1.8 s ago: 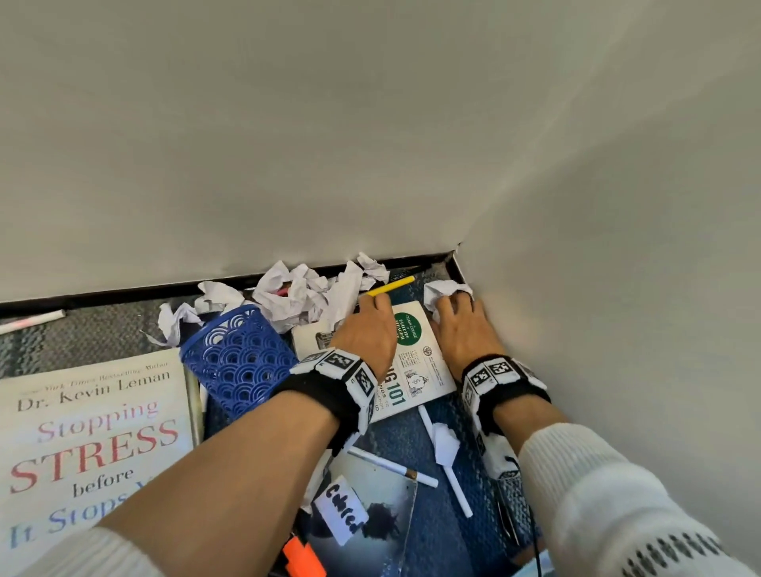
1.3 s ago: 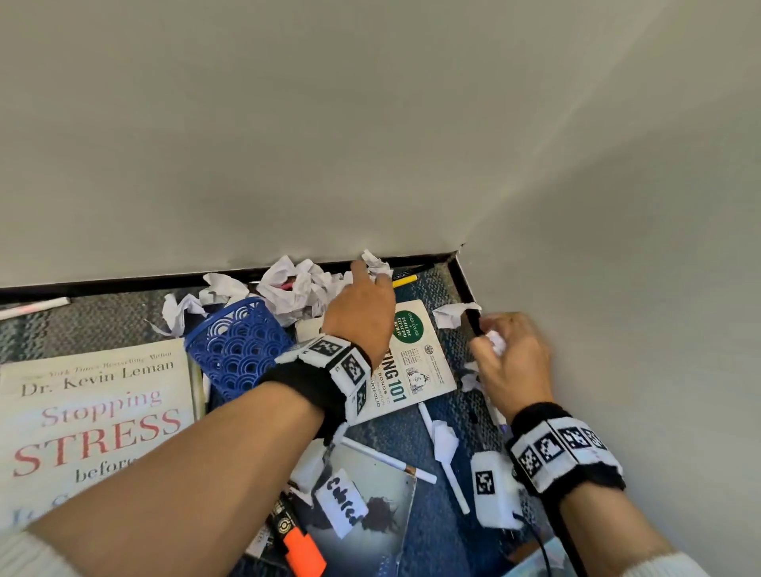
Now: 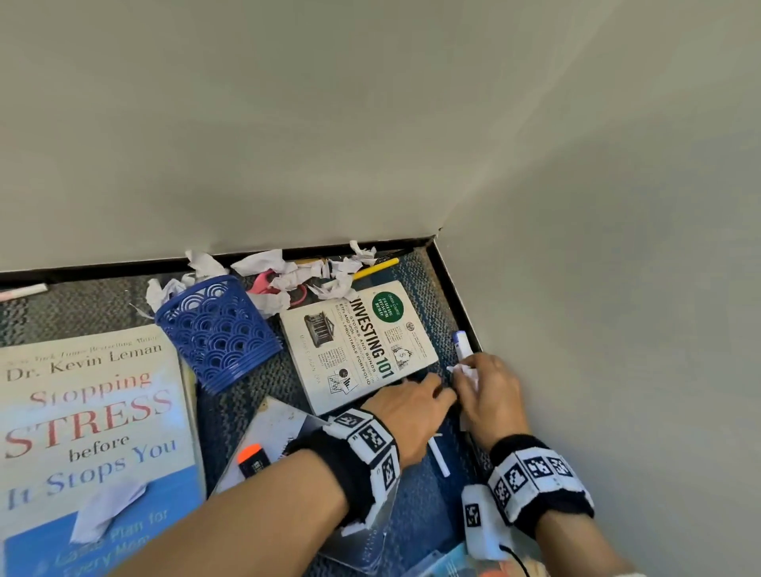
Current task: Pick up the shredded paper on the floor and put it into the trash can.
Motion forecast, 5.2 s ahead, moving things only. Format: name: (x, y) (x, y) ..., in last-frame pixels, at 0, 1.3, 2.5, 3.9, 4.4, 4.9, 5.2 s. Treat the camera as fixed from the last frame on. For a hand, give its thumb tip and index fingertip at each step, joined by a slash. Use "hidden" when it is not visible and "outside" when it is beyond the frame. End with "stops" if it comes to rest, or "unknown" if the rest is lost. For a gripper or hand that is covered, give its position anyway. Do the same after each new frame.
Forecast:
bunch of white paper scraps: (466, 376) hidden (337, 264) (317, 274) (203, 332) (221, 282) (211, 289)
blue plastic pen holder: (218, 332) (218, 332) (144, 302) (2, 329) stops
left hand: (417, 432)/(441, 399) (352, 355)/(349, 345) (246, 275)/(254, 267) (157, 294)/(163, 274) (133, 294)/(138, 294) (120, 280)/(133, 276) (119, 293)/(130, 298)
right hand: (459, 370)/(460, 367) (370, 304)/(362, 263) (333, 268)/(343, 250) (313, 273)/(321, 270) (196, 342)/(186, 318) (211, 292)/(212, 255) (216, 301)/(229, 290)

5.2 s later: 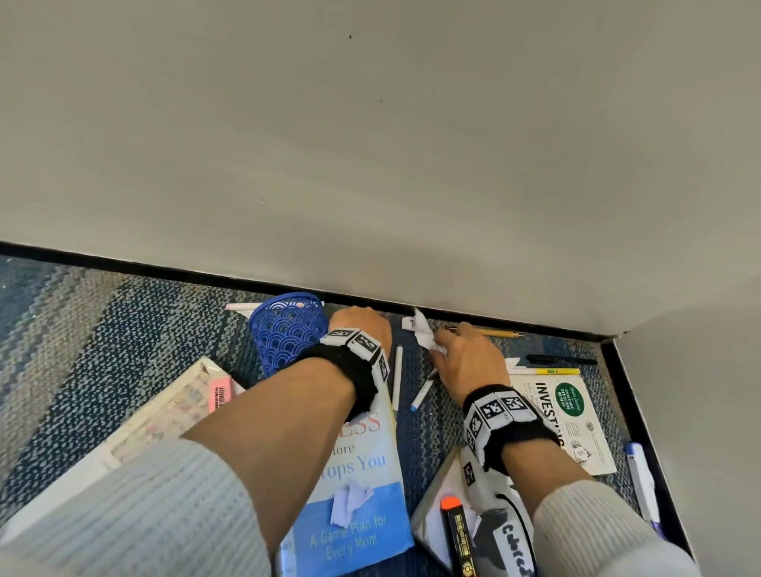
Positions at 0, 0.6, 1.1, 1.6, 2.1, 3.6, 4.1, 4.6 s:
bunch of white paper scraps: (428, 337) (454, 354) (481, 383) (471, 336) (359, 394) (389, 499) (372, 567) outside
blue plastic pen holder: (289, 330) (289, 330) (319, 333) (417, 348) stops
left hand: (373, 323)/(368, 327) (410, 336)/(418, 316) (417, 341)/(418, 335) (395, 289)/(401, 286) (231, 318)/(220, 310) (266, 306)/(255, 309) (316, 416)/(301, 421) outside
right hand: (433, 349)/(438, 341) (443, 350)/(457, 356) (463, 376)/(474, 371) (437, 317)/(459, 338) (338, 399)/(338, 371) (368, 487)/(388, 507) (364, 517)/(377, 513) outside

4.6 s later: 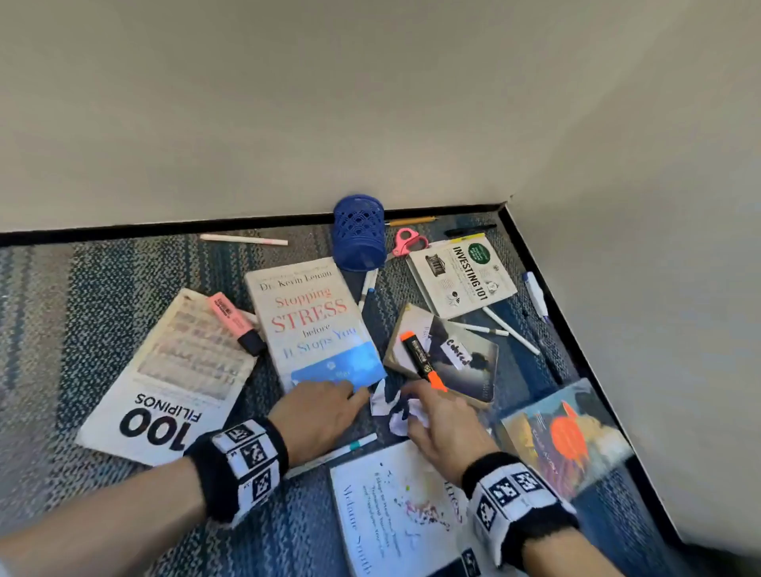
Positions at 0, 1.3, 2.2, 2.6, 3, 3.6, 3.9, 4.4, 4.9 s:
bunch of white paper scraps: (407, 415) (533, 465) (512, 458) (526, 464) (472, 444) (479, 439) (473, 440) (459, 445) (467, 437)
left hand: (337, 418)/(351, 401) (336, 424)/(328, 416) (307, 399)/(308, 397) (292, 400)/(295, 392) (272, 413)/(257, 404) (284, 387)/(273, 390) (256, 397)/(252, 391) (261, 412)/(253, 405) (271, 412)/(273, 407)
right hand: (409, 420)/(402, 390) (473, 414)/(478, 412) (464, 426)/(467, 417) (480, 423)/(478, 418) (443, 419)/(455, 424) (443, 416)/(452, 414) (445, 417)/(455, 415) (445, 423)/(450, 428) (447, 421)/(455, 422)

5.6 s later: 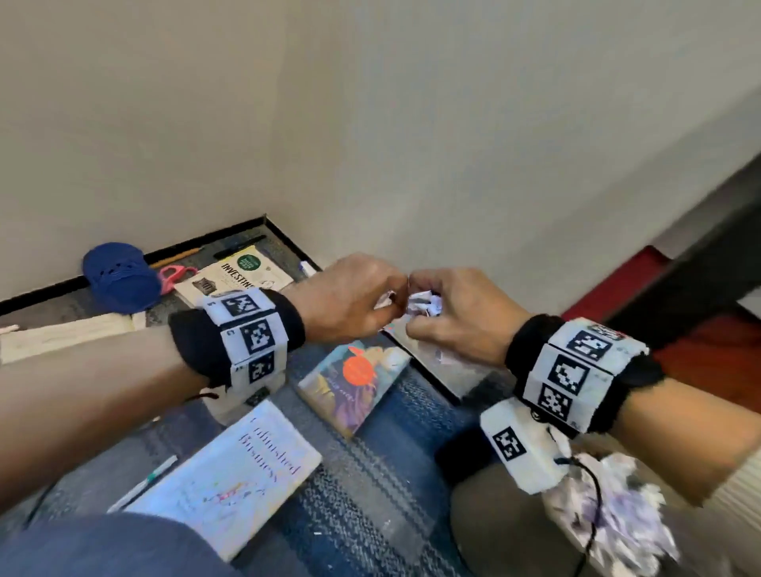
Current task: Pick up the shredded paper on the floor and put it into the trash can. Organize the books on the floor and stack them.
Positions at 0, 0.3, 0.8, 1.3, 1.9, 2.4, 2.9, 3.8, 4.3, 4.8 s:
bunch of white paper scraps: (424, 306) (685, 389) (640, 503) (611, 499) stops
bunch of white paper scraps: (385, 300) (625, 421) (623, 505) (674, 541) (674, 541) hidden hidden hidden hidden hidden
white Unfinished Business book: (232, 482) (232, 482) (232, 482) (232, 482) (232, 482) (232, 482) (243, 481) (127, 496) (154, 466) (228, 421)
left hand: (399, 308)/(389, 311) (628, 383)/(620, 387) (622, 528)/(622, 467) (653, 407)/(645, 404) (603, 484)/(580, 429) (153, 451)/(114, 433) (163, 522)/(134, 501) outside outside (163, 527)/(164, 512)
right hand: (405, 325)/(404, 319) (636, 406)/(631, 393) (620, 484)/(612, 455) (654, 430)/(657, 427) (606, 331)/(597, 345) (264, 368)/(271, 348) (253, 486)/(289, 430) (149, 453)/(165, 419) (173, 447)/(181, 414) (230, 406)/(243, 372)

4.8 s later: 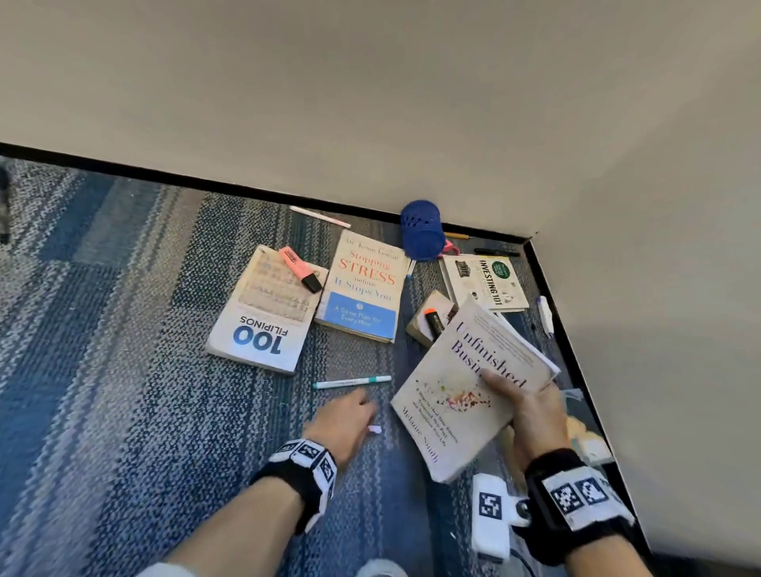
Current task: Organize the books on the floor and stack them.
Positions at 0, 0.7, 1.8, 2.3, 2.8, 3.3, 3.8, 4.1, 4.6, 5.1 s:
white Unfinished Business book: (470, 388) (543, 418) (515, 422) (512, 401) (486, 397) (476, 390) hidden hidden hidden (576, 418)
colorful Ellis Avery book with orange circle: (580, 434) (580, 434) (564, 436) (556, 420) (549, 408) (535, 385) (386, 392) (376, 396) (478, 410) (512, 515)
left hand: (366, 421)/(367, 411) (512, 409)/(493, 404) (470, 397)/(490, 377) (433, 391)/(440, 335) (438, 370)/(432, 367) (416, 356)/(413, 360) (400, 376)/(374, 360) (393, 380)/(365, 363) (510, 406)/(480, 373) (546, 508)/(518, 469)
right hand: (481, 378)/(496, 359) (536, 393)/(568, 390) (545, 418)/(553, 435) unknown

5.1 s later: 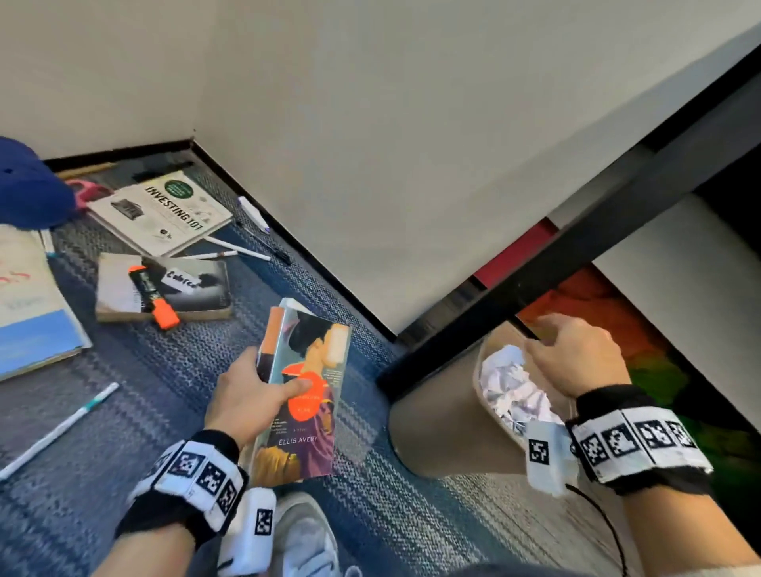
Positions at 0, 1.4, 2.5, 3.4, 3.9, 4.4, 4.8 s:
white Unfinished Business book: (289, 306) (81, 371) outside outside outside outside outside
colorful Ellis Avery book with orange circle: (301, 399) outside outside outside outside outside outside
white and blue Stopping Stress book: (30, 303) (30, 303) outside outside outside outside outside
left hand: (311, 380)/(282, 369) outside outside outside outside outside outside
right hand: (524, 341)/(530, 326) (3, 305)/outside (3, 299)/(13, 284) outside outside outside (22, 416)/(3, 329)

